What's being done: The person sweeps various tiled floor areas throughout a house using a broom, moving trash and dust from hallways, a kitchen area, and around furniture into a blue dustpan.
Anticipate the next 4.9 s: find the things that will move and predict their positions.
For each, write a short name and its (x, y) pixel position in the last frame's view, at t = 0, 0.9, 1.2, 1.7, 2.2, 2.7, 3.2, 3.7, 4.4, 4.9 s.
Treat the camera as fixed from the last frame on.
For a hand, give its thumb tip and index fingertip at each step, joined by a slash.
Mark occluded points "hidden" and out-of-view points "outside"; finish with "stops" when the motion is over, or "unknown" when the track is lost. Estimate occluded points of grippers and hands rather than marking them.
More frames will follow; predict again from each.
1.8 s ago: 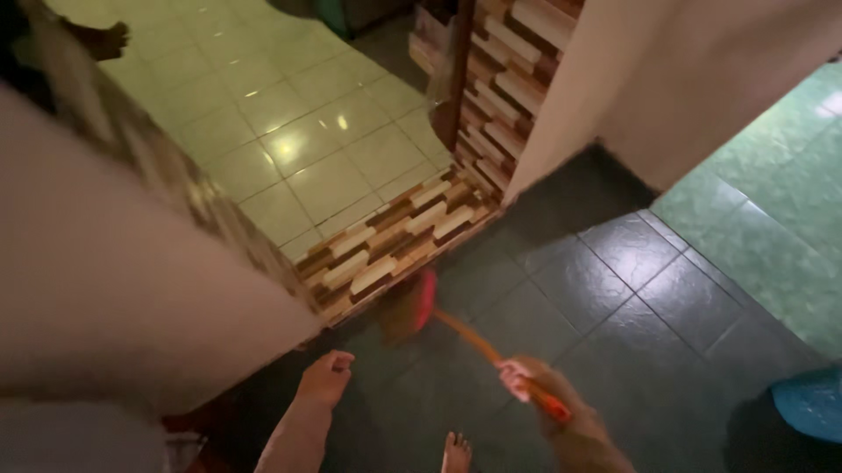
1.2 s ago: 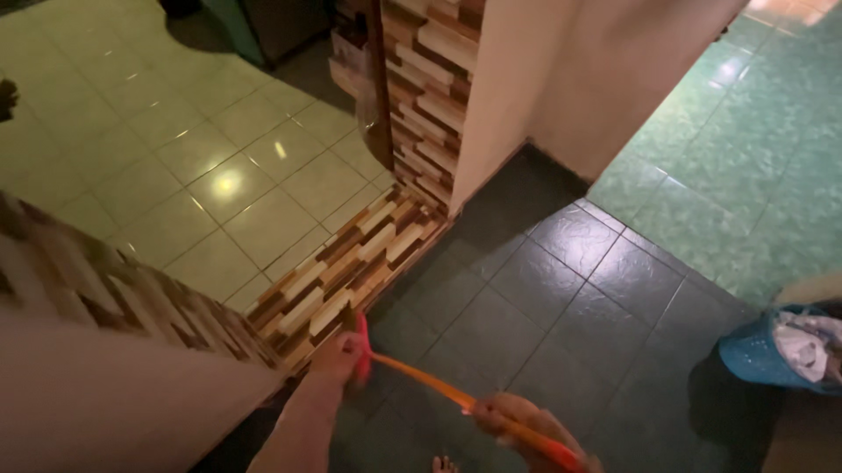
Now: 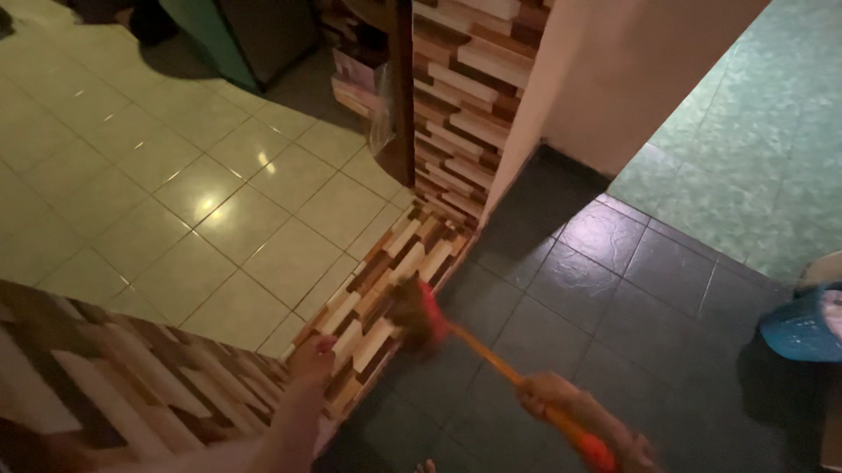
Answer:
broom with orange handle and pink head: (484, 352) (516, 310) (469, 316) (490, 271) (553, 359) (542, 279) (609, 281) (646, 305) (642, 348) (591, 361)
left hand: (330, 350)/(334, 336) (353, 335)/(356, 323) (371, 311)/(373, 305) (381, 289)/(379, 286) (428, 285)/(429, 276) (439, 292)/(439, 288) (465, 274)/(466, 273) (501, 254)/(507, 250) (536, 252)/(544, 250) (568, 267)/(572, 271)
right hand: (524, 408)/(517, 400) (509, 321)/(506, 331) (512, 341)/(511, 351) (526, 291)/(524, 300) (598, 359)/(592, 374) (583, 305)/(577, 317) (638, 314)/(622, 329) (626, 335)/(624, 331) (625, 362)/(621, 361) (616, 415)/(605, 413)

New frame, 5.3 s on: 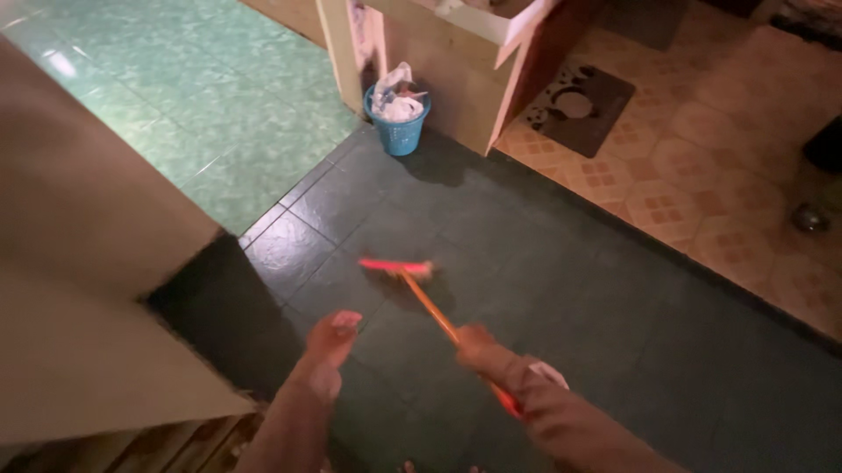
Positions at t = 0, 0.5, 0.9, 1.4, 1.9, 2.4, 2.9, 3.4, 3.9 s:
broom with orange handle and pink head: (439, 319) (481, 361) (460, 322) (522, 369) (512, 330) (635, 381) (561, 412) (531, 339) (516, 360)
left hand: (353, 326)/(362, 314) (381, 298)/(384, 285) (385, 296)/(390, 281) (389, 315)/(392, 301) (441, 320)/(447, 305) (450, 342)/(461, 333) (431, 322)/(442, 316) (434, 288)/(444, 281) (411, 300)/(421, 293)
right hand: (459, 354)/(456, 351) (520, 348)/(514, 349) (475, 363)/(472, 354) (555, 376)/(550, 383) (530, 370)/(532, 374) (630, 424)/(635, 432) (542, 412)/(540, 417) (535, 377)/(526, 381) (477, 363)/(474, 367)

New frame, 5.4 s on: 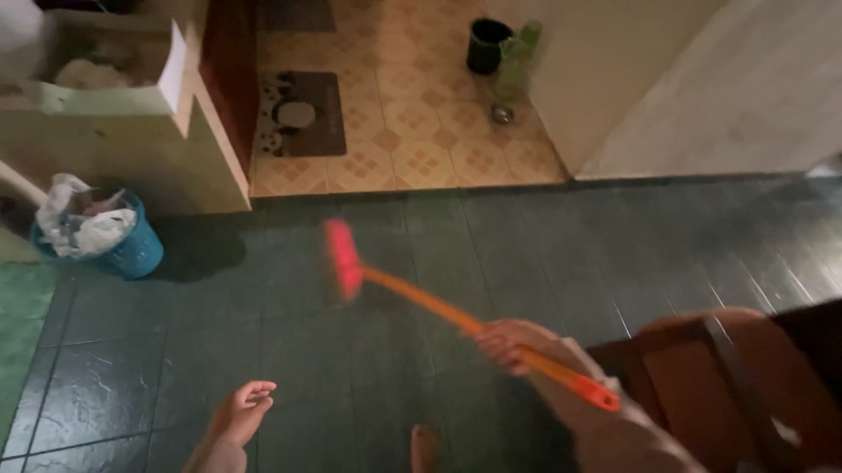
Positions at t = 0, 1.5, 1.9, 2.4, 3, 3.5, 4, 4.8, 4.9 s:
broom with orange handle and pink head: (445, 311) (354, 205) (320, 169) (359, 225) (384, 261) (286, 284) (344, 253) (212, 298) (214, 296)
left hand: (270, 397)/(273, 384) (270, 304)/(273, 295) (244, 277)/(248, 268) (236, 271)/(241, 260) (213, 321)/(218, 310) (195, 346)/(200, 332) (162, 341)/(166, 328) (142, 382)/(143, 367) (148, 376)/(150, 361)
right hand: (460, 353)/(455, 357) (360, 221)/(369, 239) (400, 177)/(358, 190) (349, 249)/(354, 261) (402, 285)/(404, 289) (288, 309)/(290, 317) (353, 280)/(353, 278) (234, 313)/(239, 314) (242, 310)/(249, 315)

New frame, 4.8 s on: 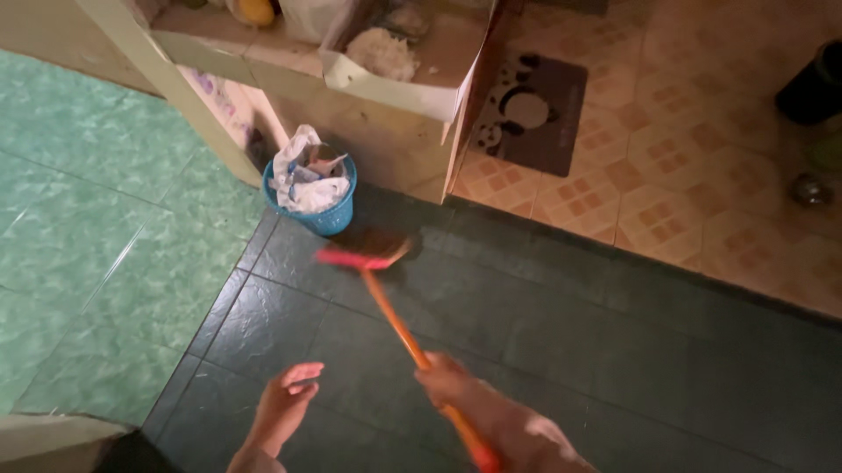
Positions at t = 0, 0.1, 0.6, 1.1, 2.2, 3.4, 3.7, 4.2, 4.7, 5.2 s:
broom with orange handle and pink head: (401, 331) (406, 337) (495, 322) (392, 354) (460, 438) (437, 389) (329, 359) (203, 253) (168, 338) (38, 458)
left hand: (314, 384)/(318, 365) (321, 382)/(326, 363) (321, 386)/(326, 367) (310, 441)/(316, 419) outside outside/(183, 463) outside/(180, 446) (143, 447)/(143, 427) outside outside
right hand: (419, 365)/(420, 359) (431, 376)/(432, 374) (497, 367)/(505, 362) (447, 413)/(440, 407) outside (445, 412)/(442, 425) (331, 388)/(332, 396) (252, 289)/(264, 285) (198, 323)/(198, 324) (122, 433)/(112, 454)

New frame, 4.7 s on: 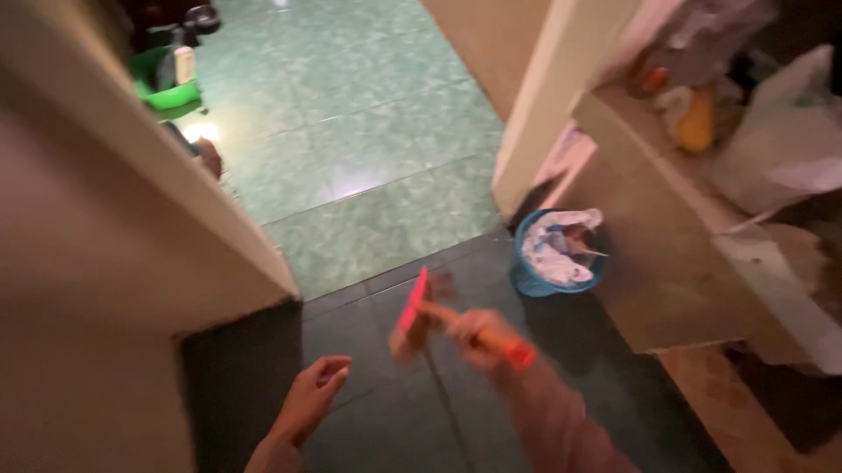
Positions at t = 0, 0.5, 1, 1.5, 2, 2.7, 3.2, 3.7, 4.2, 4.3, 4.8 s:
broom with orange handle and pink head: (445, 315) (413, 380) outside (306, 403) (358, 393) (363, 401) (349, 425) (398, 345) (402, 373) (396, 341) (412, 397)
left hand: (345, 371)/(347, 364) (262, 458)/(272, 446) outside outside outside outside outside outside outside outside outside/(281, 464)
right hand: (470, 324)/(469, 325) (468, 416)/(447, 419) outside (344, 394)/(336, 411) (423, 405)/(413, 425) (392, 422)/(391, 423) (400, 419)/(391, 436) (450, 389)/(446, 396) (431, 389)/(439, 400) (418, 370)/(421, 373) (481, 378)/(464, 393)

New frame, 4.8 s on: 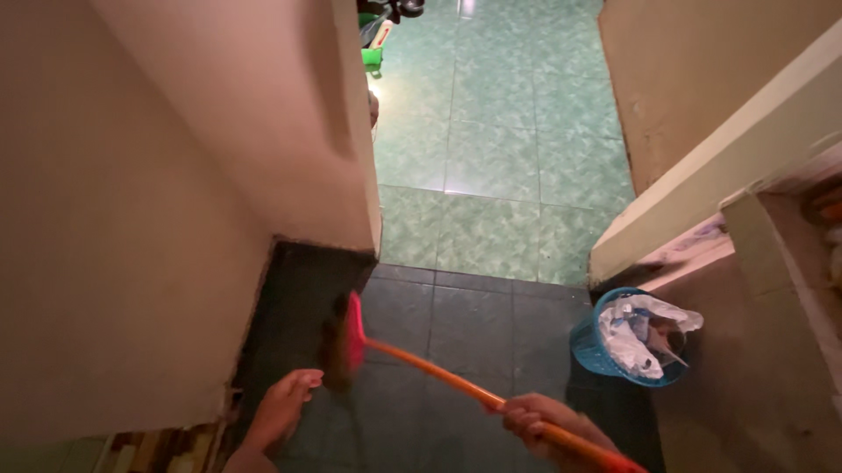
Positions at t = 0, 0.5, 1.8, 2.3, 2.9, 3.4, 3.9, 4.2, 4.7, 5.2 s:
broom with orange handle and pink head: (454, 381) (495, 320) (555, 349) (541, 286) (608, 252) (617, 267) (606, 190) (581, 229) (556, 185) (500, 194)
left hand: (307, 374)/(321, 375) (337, 355)/(350, 357) (401, 276)/(411, 283) (452, 257)/(459, 266) (525, 227)/(533, 237) (511, 199)/(517, 209) (498, 166)/(504, 177) (480, 163)/(488, 174) (444, 171)/(452, 181) (415, 184)/(425, 194)
right hand: (524, 398)/(503, 403) (512, 378)/(505, 377) (601, 380)/(585, 387) (560, 356)/(554, 348) (608, 298)/(614, 292) (649, 299)/(647, 307) (603, 237)/(611, 224) (623, 256)/(612, 260) (563, 233)/(562, 219) (514, 213)/(516, 219)

